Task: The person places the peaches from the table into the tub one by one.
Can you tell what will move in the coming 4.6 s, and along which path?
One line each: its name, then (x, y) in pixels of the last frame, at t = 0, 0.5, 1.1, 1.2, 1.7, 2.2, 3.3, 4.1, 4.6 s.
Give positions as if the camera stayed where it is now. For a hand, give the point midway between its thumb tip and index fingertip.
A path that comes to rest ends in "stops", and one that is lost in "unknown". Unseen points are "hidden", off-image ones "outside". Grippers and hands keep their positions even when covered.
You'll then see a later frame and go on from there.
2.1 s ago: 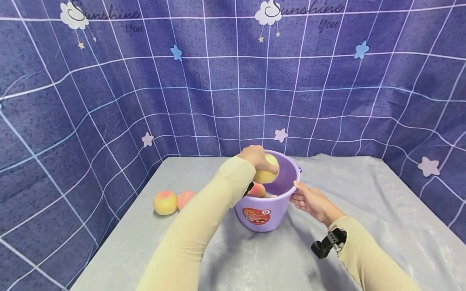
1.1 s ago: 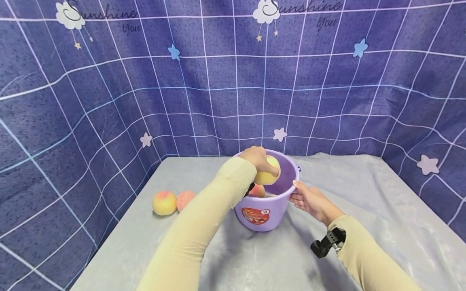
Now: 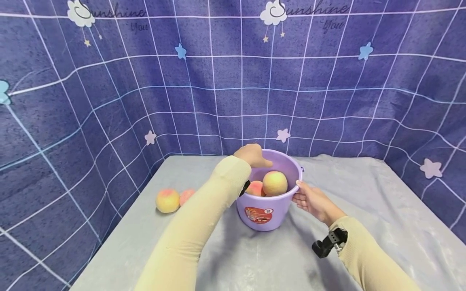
left hand: (260, 163) (239, 165) (209, 171) (208, 173) (203, 178) (197, 191) (191, 197) (190, 202) (190, 201)

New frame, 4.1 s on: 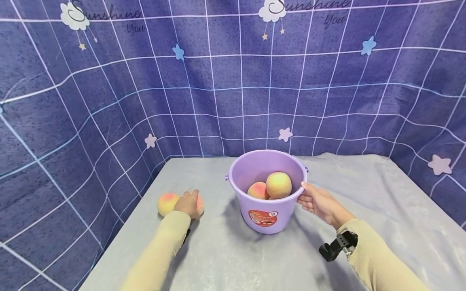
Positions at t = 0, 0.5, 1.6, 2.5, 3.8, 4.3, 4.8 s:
pink and cream peach: (195, 205) (196, 206) (195, 205) (202, 187) (208, 175) (212, 163) (215, 159)
left hand: (192, 205) (193, 205) (192, 203) (201, 186) (207, 173) (210, 160) (213, 154)

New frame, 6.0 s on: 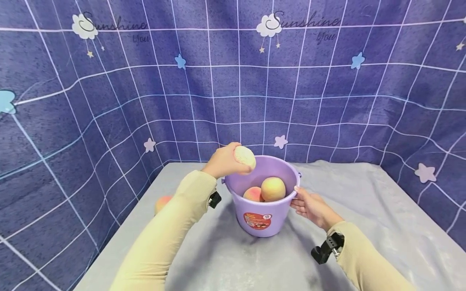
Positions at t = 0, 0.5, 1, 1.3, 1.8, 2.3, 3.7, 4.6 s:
pink and cream peach: (243, 160) (252, 170) (259, 173) (258, 173) (256, 174) (255, 175) (257, 175) (246, 191)
left hand: (241, 157) (250, 169) (257, 173) (257, 174) (255, 176) (252, 176) (255, 177) (252, 170)

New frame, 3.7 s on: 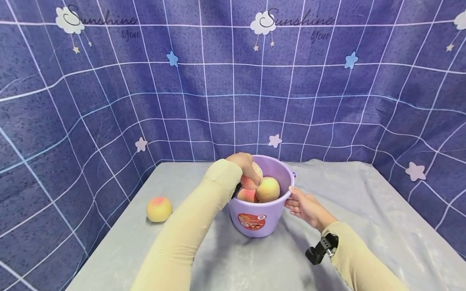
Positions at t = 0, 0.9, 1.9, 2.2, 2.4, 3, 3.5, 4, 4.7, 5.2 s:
pink and cream peach: (251, 175) (240, 192) stops
left hand: (250, 177) (246, 170) (201, 183) (180, 184) (171, 185) (171, 176) (165, 185) (165, 193) (160, 199) unknown

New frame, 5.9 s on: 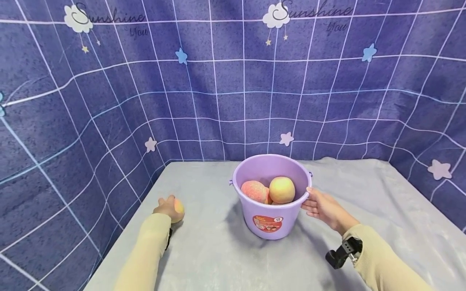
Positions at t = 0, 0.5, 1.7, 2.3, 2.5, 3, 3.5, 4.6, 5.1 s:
yellow peach with a pink top: (173, 210) (173, 210) (171, 210) (172, 199) (172, 196) (177, 188) (188, 187) (209, 189) (225, 186)
left hand: (172, 208) (172, 209) (169, 207) (171, 194) (171, 190) (176, 182) (187, 182) (208, 188) (223, 183)

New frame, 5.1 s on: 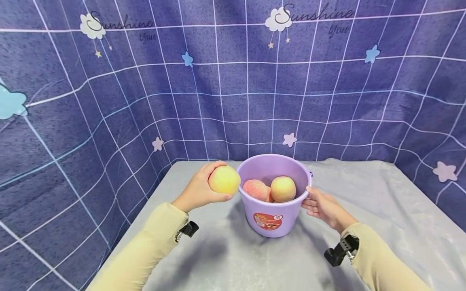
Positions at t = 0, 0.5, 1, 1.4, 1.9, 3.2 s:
yellow peach with a pink top: (224, 182) (251, 174) (270, 165) (274, 163) (269, 167) (272, 171)
left hand: (224, 181) (250, 173) (269, 164) (275, 161) (272, 167) (274, 169)

